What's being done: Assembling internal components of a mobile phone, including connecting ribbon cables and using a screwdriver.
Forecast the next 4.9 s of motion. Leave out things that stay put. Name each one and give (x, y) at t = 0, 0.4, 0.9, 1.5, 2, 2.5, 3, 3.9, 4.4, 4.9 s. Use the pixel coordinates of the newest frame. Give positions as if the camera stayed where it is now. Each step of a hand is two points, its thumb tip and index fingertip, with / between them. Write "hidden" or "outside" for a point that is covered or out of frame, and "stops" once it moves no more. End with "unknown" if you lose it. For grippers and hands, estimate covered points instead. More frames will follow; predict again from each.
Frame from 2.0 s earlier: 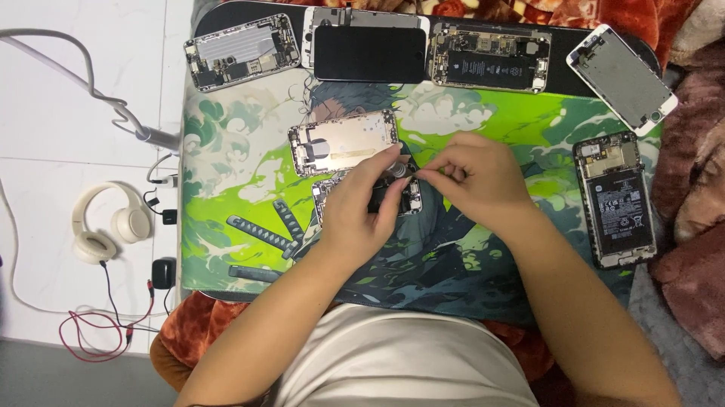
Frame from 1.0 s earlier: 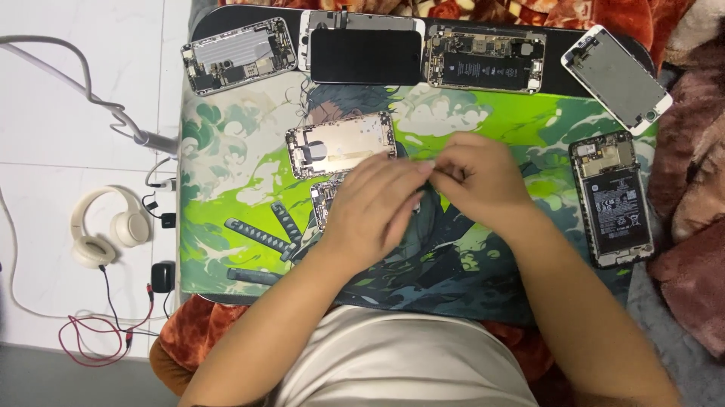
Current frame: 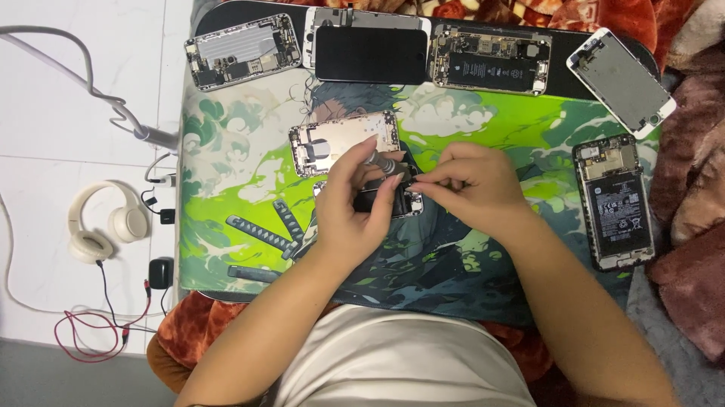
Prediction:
silver precision screwdriver: (387, 165) (343, 160) (245, 149) (245, 160) (252, 158) (311, 118) (323, 119) (306, 119) (319, 125) (343, 134)
left hand: (392, 177)/(373, 141) (359, 171)/(318, 138) (244, 152)/(195, 132) (244, 164)/(190, 142) (251, 162)/(199, 139) (323, 130)/(295, 89) (330, 130)/(305, 92) (315, 130)/(271, 94) (334, 133)/(300, 92) (354, 144)/(340, 112)
right hand: (421, 181)/(423, 179) (430, 164)/(425, 164) (433, 158)/(434, 157) (333, 137)/(341, 139) (337, 142)/(344, 142) (413, 131)/(425, 144) (406, 133)/(406, 135) (357, 147)/(358, 143) (360, 146)/(359, 145) (367, 145)/(366, 147)

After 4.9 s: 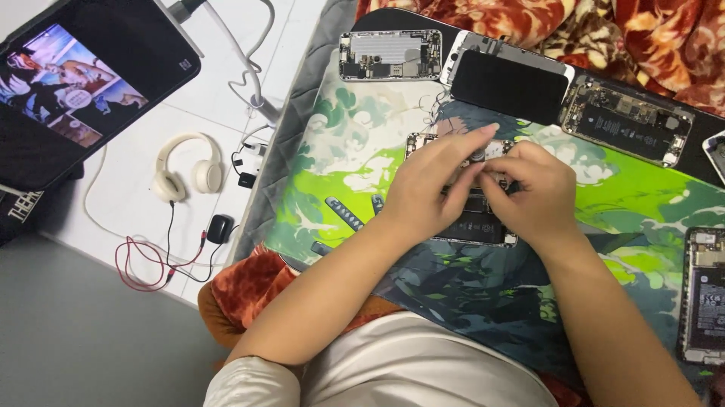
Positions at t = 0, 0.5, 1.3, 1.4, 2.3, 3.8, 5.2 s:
silver precision screwdriver: (480, 153) (436, 137) (478, 165) (466, 160) (451, 152) (482, 170) (507, 193)
left hand: (483, 164)/(492, 132) (435, 143)/(404, 98) (487, 180)/(477, 135) (473, 170)/(447, 120) (454, 156)/(426, 112) (488, 185)/(489, 149) (505, 192)/(513, 194)
right hand: (482, 167)/(483, 169) (571, 177)/(562, 196) (499, 247)/(522, 197) (495, 245)/(520, 196) (483, 253)/(511, 193) (485, 262)/(505, 194) (485, 259)/(506, 191)

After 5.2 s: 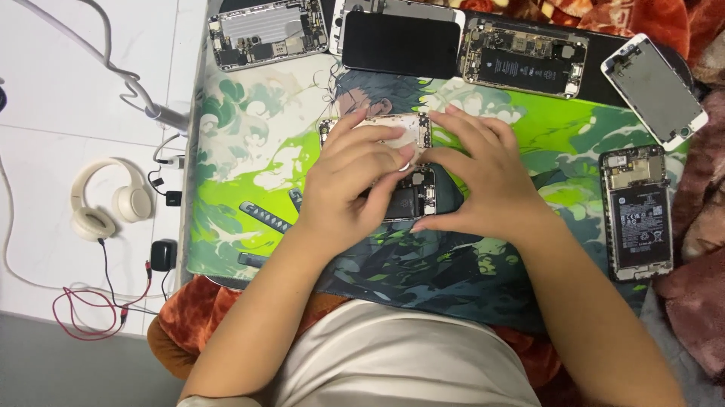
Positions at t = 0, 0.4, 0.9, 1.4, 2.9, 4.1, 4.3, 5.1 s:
silver precision screwdriver: (402, 165) (400, 166) (411, 171) (395, 157) (357, 123) (349, 120) (345, 123) (351, 129)
left hand: (399, 165)/(408, 165) (398, 169)/(406, 165) (421, 178)/(421, 167) (398, 173)/(401, 136) (368, 139)/(335, 93) (359, 132)/(327, 88) (360, 134)/(315, 92) (367, 140)/(329, 100)
right hand: (414, 232)/(418, 158) (414, 232)/(416, 160) (414, 232)/(416, 154) (414, 232)/(418, 162) (387, 152)/(391, 148) (408, 147)/(411, 143) (387, 156)/(395, 144) (388, 148)/(389, 147)

